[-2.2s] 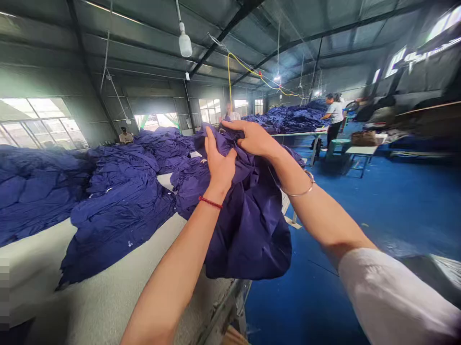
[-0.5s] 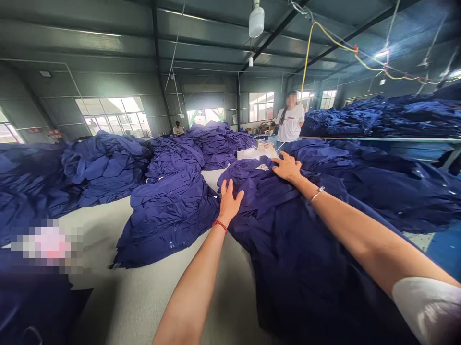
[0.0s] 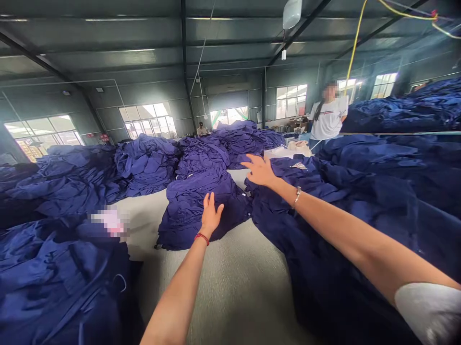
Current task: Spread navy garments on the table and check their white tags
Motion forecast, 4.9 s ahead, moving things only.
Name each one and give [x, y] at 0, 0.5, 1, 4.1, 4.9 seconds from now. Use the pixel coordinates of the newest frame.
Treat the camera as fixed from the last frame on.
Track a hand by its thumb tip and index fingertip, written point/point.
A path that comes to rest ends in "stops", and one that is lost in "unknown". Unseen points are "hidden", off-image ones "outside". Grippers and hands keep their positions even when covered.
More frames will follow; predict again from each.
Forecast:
navy garment with white tag: [202, 206] [202, 206] [197, 213] [198, 220] [203, 240]
left hand: [221, 205]/[213, 194] [189, 224]/[187, 213] [176, 225]/[178, 221] [182, 217]/[177, 216] [190, 240]/[179, 234]
right hand: [248, 173]/[241, 164] [212, 208]/[205, 200] [208, 215]/[206, 210] [211, 206]/[209, 205] [215, 232]/[217, 216]

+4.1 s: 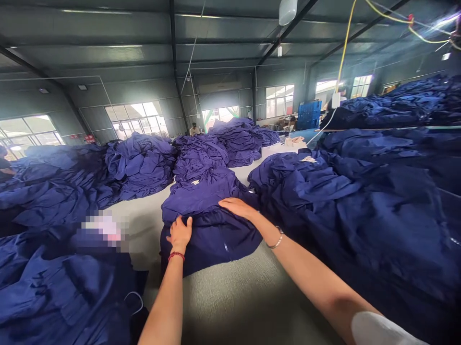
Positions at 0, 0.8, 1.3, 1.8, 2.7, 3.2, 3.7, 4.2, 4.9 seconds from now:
navy garment with white tag: [209, 222] [214, 242] [217, 259] [225, 273] [225, 276] [230, 292] [227, 282] [220, 271] [217, 268]
left hand: [188, 220]/[182, 219] [199, 244]/[186, 238] [203, 259]/[192, 256] [203, 253]/[195, 266] [204, 235]/[196, 226] [210, 249]/[201, 239] [203, 225]/[198, 224] [198, 216]/[198, 215] [197, 219]/[200, 219]
right hand: [221, 206]/[218, 205] [225, 234]/[226, 216] [231, 249]/[231, 229] [240, 243]/[245, 244] [225, 227]/[225, 216] [232, 240]/[232, 226] [223, 222]/[221, 220] [208, 211]/[204, 210] [209, 215]/[205, 212]

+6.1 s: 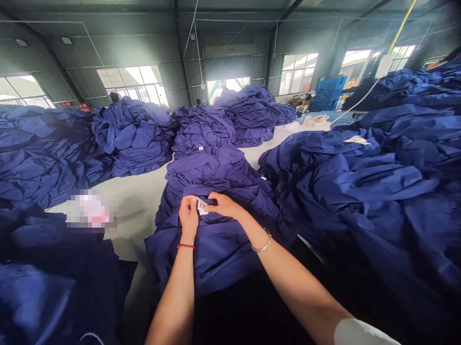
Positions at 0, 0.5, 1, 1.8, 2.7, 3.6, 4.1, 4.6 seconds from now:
navy garment with white tag: [220, 261] [220, 261] [220, 261] [219, 261] [219, 260] [214, 250] [219, 264] [224, 272]
left hand: [195, 198]/[196, 200] [203, 203]/[199, 200] [203, 202]/[199, 202] [200, 200]/[202, 204] [203, 203]/[203, 205] [202, 206]/[197, 198] [189, 215]/[178, 204] [175, 233]/[152, 230]
right hand: [206, 209]/[207, 204] [207, 204]/[206, 204] [205, 204]/[207, 205] [206, 201]/[207, 204] [206, 197]/[207, 202] [207, 203]/[212, 194] [237, 199]/[240, 184] [249, 212]/[256, 190]

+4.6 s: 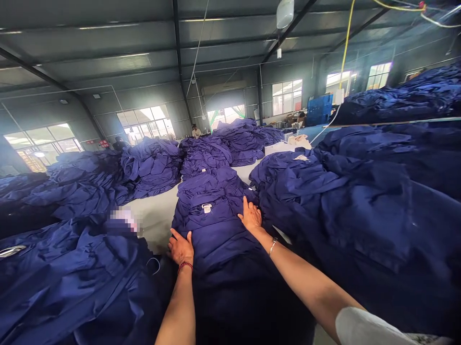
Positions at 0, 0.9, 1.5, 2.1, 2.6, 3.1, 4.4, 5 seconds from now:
navy garment with white tag: [223, 259] [219, 246] [221, 248] [234, 262] [273, 278] [431, 278] [350, 231] [331, 212]
left hand: [187, 232]/[171, 231] [206, 214]/[197, 207] [203, 217]/[200, 207] [217, 215]/[216, 197] [249, 203]/[247, 176] [330, 162]/[313, 125] [305, 194]/[297, 181] [274, 191]/[274, 183]
right hand: [240, 215]/[243, 198] [216, 213]/[219, 195] [218, 213]/[215, 200] [224, 215]/[216, 201] [256, 203]/[246, 183] [343, 161]/[312, 136] [314, 173]/[307, 157] [300, 154]/[293, 147]

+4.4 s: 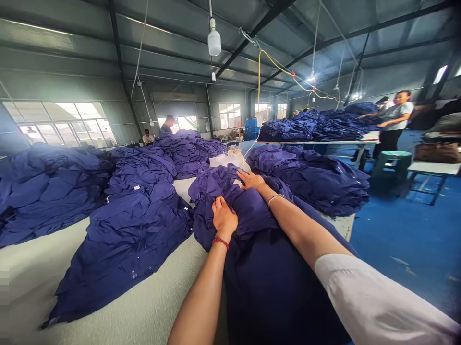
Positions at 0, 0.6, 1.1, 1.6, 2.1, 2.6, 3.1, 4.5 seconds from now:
navy garment with white tag: [263, 244] [249, 231] stops
navy garment with white tag: [122, 241] [122, 241] [122, 241] [122, 241] [122, 241] [114, 250] [119, 248] [118, 251]
left hand: [230, 211]/[225, 197] [199, 214]/[201, 203] [137, 234]/[139, 222] [99, 263]/[99, 252] [92, 269]/[76, 269] [66, 268]/[74, 257] [77, 265]/[78, 261] unknown
right hand: [240, 186]/[234, 172] [227, 170]/[222, 163] [174, 196]/[164, 190] [131, 248]/[129, 241] [123, 259]/[130, 244] [124, 266]/[130, 244] [131, 247]/[135, 244] [154, 241]/[143, 241]

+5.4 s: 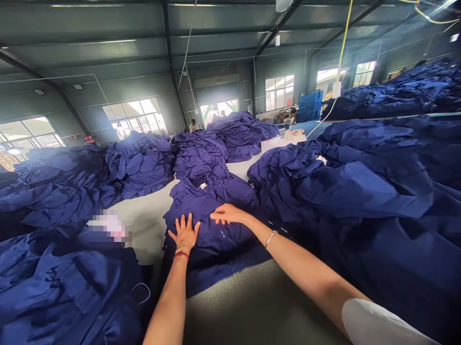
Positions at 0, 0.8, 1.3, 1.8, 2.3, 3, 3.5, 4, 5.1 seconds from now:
navy garment with white tag: [215, 235] [221, 252] [227, 275] [229, 280] [228, 272] [235, 288] [227, 266] [224, 264] [225, 262]
left hand: [197, 222]/[190, 214] [196, 237]/[188, 227] [197, 255]/[190, 246] [195, 243]/[194, 240] [202, 228]/[194, 221] [205, 240]/[196, 234] [203, 214]/[201, 206] [201, 219]/[202, 209] [205, 219]/[203, 209]
right hand: [212, 219]/[211, 222] [224, 226]/[222, 212] [233, 239]/[233, 232] [233, 223]/[236, 227] [221, 218]/[221, 210] [229, 229]/[227, 219] [215, 211]/[210, 205] stops

